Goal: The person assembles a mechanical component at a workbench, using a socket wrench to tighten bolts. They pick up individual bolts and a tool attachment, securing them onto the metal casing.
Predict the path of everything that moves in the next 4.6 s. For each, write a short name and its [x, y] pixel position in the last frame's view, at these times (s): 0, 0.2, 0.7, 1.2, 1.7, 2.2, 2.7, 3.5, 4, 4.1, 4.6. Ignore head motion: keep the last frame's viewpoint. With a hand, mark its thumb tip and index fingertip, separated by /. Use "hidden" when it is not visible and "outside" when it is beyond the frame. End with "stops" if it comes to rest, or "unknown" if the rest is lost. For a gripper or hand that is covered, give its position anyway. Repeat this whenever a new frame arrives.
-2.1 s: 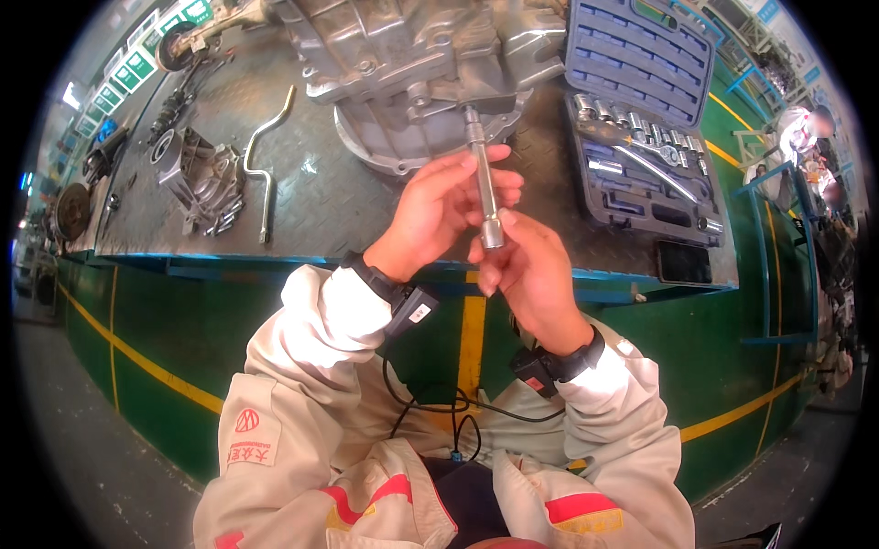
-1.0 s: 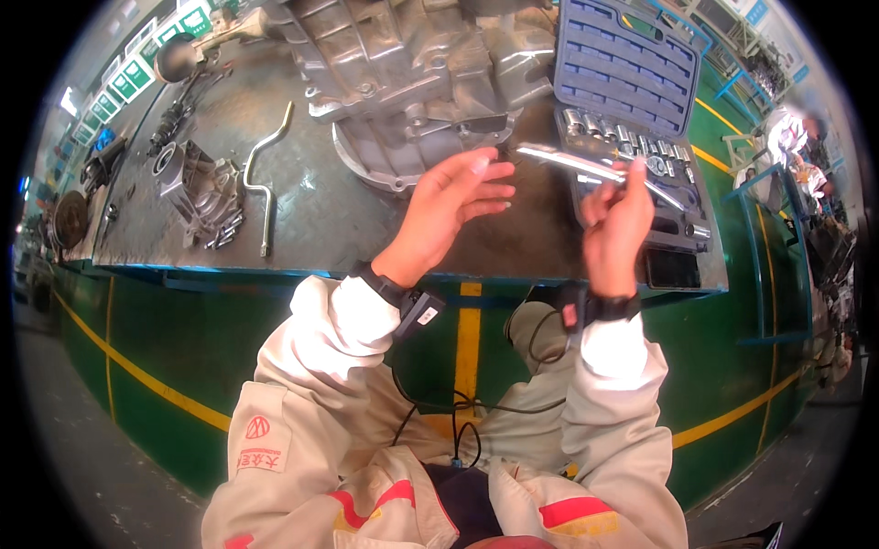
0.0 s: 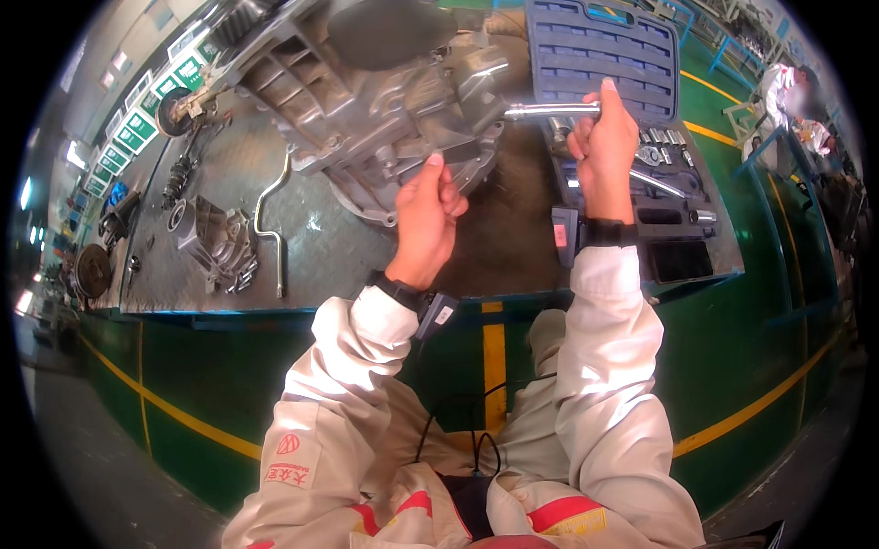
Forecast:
chrome socket extension bar: [555, 110] [534, 128] [536, 150] [512, 123] [514, 134] [483, 137] [481, 133] [494, 134] [498, 139] [511, 135] [508, 140]
left hand: [432, 156]/[442, 179] [398, 185]/[405, 214] [363, 203]/[378, 233] [365, 199]/[395, 229] [507, 154]/[524, 167] [490, 126]/[512, 128] [478, 124]/[503, 124] [477, 125]/[498, 122] [485, 128]/[504, 126] stops
right hand: [608, 83]/[586, 100] [584, 84]/[559, 109] [589, 136]/[565, 145] [569, 102]/[549, 126] [549, 119]/[531, 130] [532, 118]/[536, 149] [534, 139]/[534, 138] [544, 144]/[550, 141] [538, 134]/[537, 146] [544, 137]/[541, 141] [546, 141]/[543, 132]

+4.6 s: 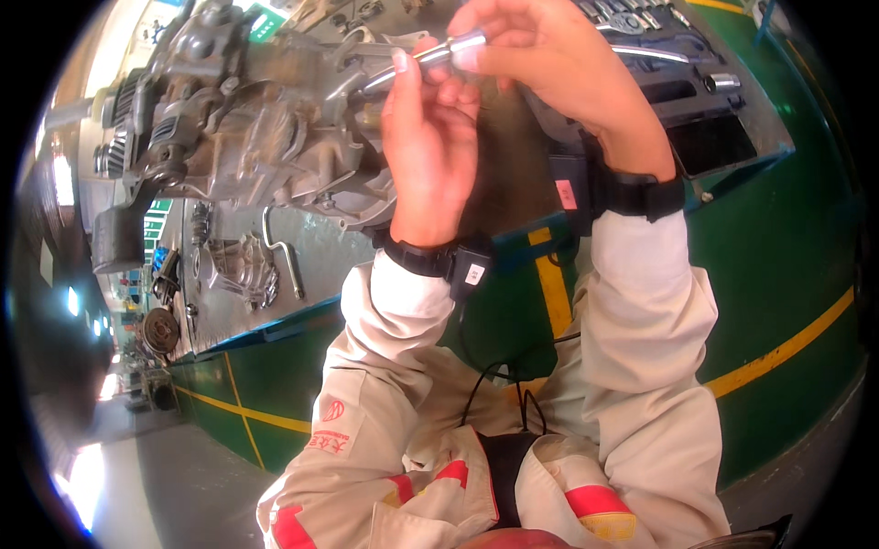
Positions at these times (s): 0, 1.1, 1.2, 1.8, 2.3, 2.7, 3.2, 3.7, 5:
chrome socket extension bar: [423, 60] [409, 58] [415, 55] [421, 49] [419, 53] [437, 66] [492, 183] [472, 178] [440, 177]
left hand: [388, 60]/[426, 44] [382, 57]/[425, 52] [392, 52]/[440, 51] [368, 67]/[424, 36] [413, 74]/[453, 47] [340, 146]/[451, 82] [208, 224]/[283, 62] [201, 246]/[280, 69] [216, 375]/[220, 176]
right hand: [461, 40]/[457, 31] [456, 23]/[461, 22] [457, 26]/[466, 38] [461, 35]/[462, 34] [462, 39]/[461, 29] [479, 37]/[490, 51] [432, 181]/[455, 170] [410, 222]/[409, 170] [358, 264]/[383, 149]

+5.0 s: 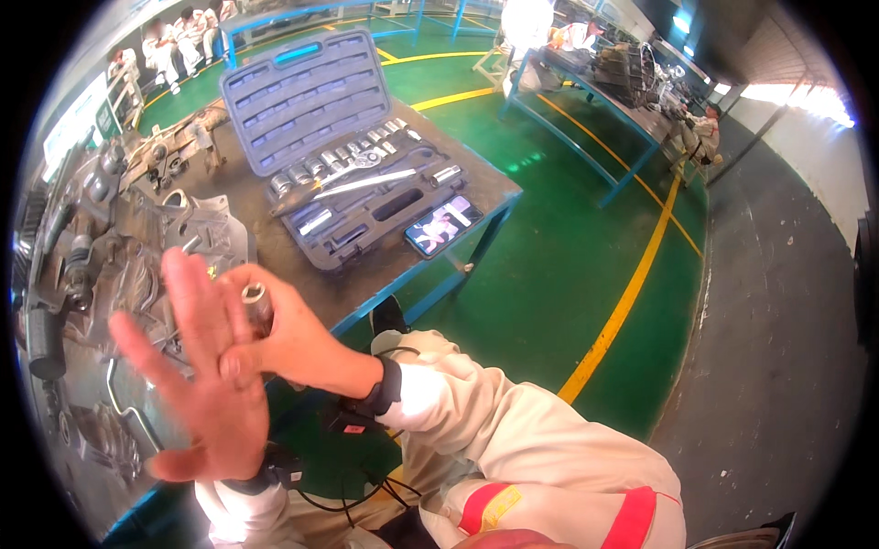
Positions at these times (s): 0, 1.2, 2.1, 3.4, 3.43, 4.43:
chrome socket extension bar: [257, 307] [263, 346] [269, 311] [229, 209] [225, 210] [253, 192]
left hand: [141, 473]/[122, 306] [83, 471]/[52, 291] [119, 416]/[125, 264] [183, 236]/[203, 204] [180, 238]/[200, 205] [229, 202]/[246, 186]
right hand: [220, 375]/[217, 294] [236, 404]/[231, 319] [233, 353]/[243, 287] [268, 166]/[253, 201] [264, 167]/[247, 202] [281, 161]/[294, 189]

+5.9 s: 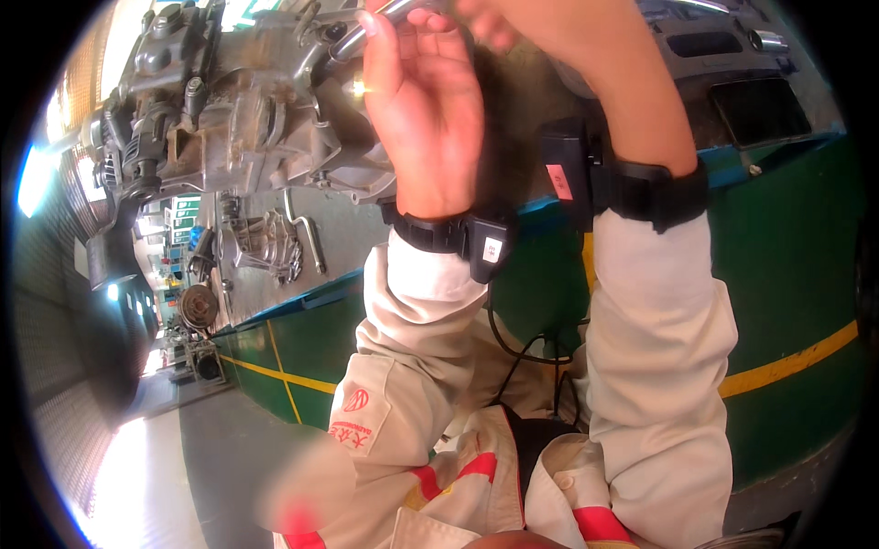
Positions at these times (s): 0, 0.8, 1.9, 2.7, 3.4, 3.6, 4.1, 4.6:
chrome socket extension bar: [368, 27] [409, 16] [364, 32] [397, 10] [395, 10] [398, 14] [394, 22] [402, 10]
left hand: [352, 24]/outside [379, 23]/[405, 1] [368, 26]/[384, 7] [370, 6]/outside [359, 28]/[384, 6] [379, 22]/outside [380, 29]/[380, 3] [369, 33]/[384, 9]

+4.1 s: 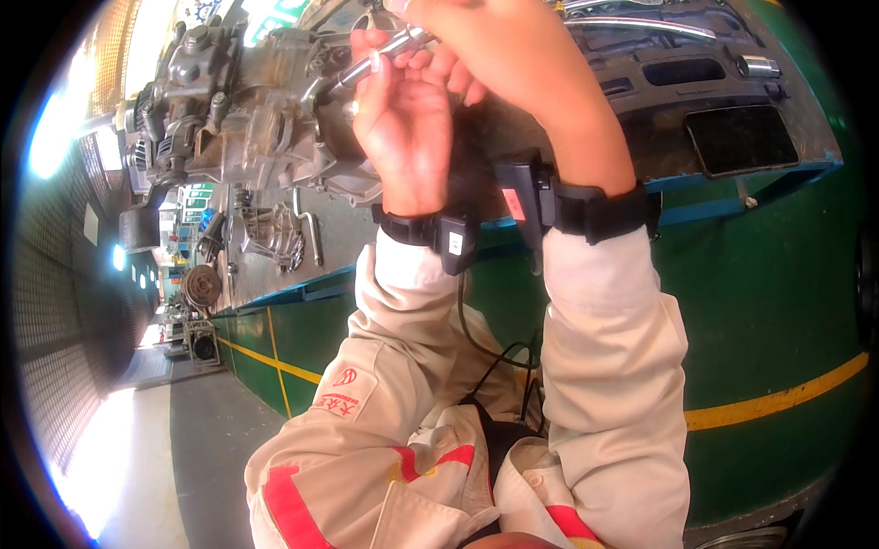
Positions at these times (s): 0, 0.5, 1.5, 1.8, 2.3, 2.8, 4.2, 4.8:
chrome socket extension bar: [380, 56] [387, 46] [478, 94] [494, 102] [550, 115] [596, 95] [352, 244] [359, 240]
forked metal bracket: [332, 65] [332, 65] [385, 130] [379, 137] [374, 146] stops
small steel bolt: hidden hidden hidden hidden [456, 178] [488, 164] hidden hidden
left hand: [370, 60]/[373, 35] [362, 63]/[376, 41] [392, 178]/[413, 139] [359, 171]/[403, 158] [412, 181]/[426, 160] [493, 168]/[485, 154] [341, 199]/[359, 203] [350, 200]/[372, 209]
right hand: [430, 14]/[436, 10] [423, 9]/[436, 18] [499, 77]/[490, 84] [535, 98]/[520, 100] [605, 117]/[591, 116] [633, 127]/[604, 108] [334, 271]/[348, 257] [349, 283]/[360, 272]

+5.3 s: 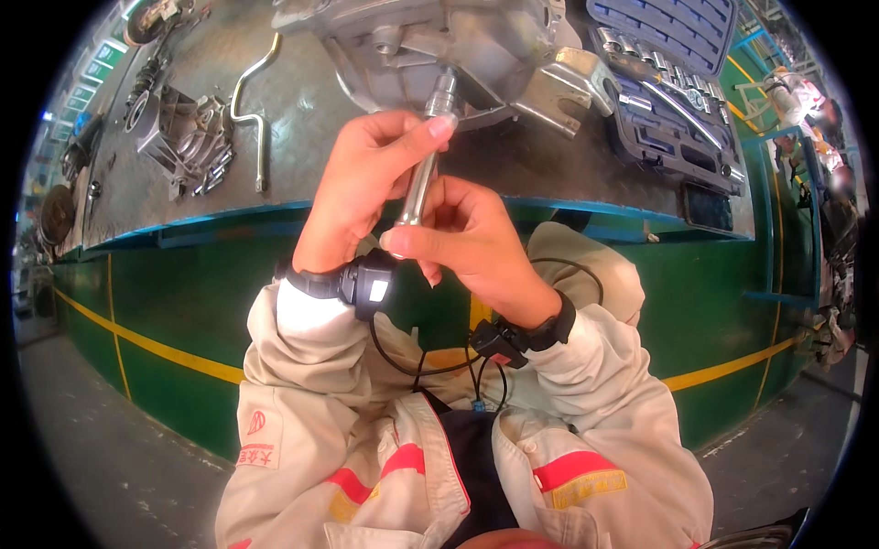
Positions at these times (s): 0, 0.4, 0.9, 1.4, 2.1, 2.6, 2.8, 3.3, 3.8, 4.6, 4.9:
chrome socket extension bar: [424, 162] [416, 168] [384, 169] [380, 162] [395, 176] [414, 176] [433, 173] [443, 169] [430, 166] [354, 187] [488, 157]
left hand: [434, 116]/[447, 138] [414, 116]/[443, 152] [379, 145]/[382, 164] [350, 143]/[375, 136] [367, 133]/[387, 143] [423, 137]/[455, 163] [434, 125]/[461, 152] [457, 124]/[472, 162] [430, 121]/[458, 153] [348, 190]/[351, 146] [493, 132]/[504, 148]
right hand: [399, 240]/[404, 221] [412, 243]/[380, 232] [366, 244]/[360, 244] [377, 231]/[372, 246] [397, 245]/[368, 250] [395, 240]/[364, 235] [417, 247]/[389, 237] [419, 250]/[399, 220] [402, 243]/[389, 226] [336, 274]/[343, 263] [457, 225]/[469, 223]

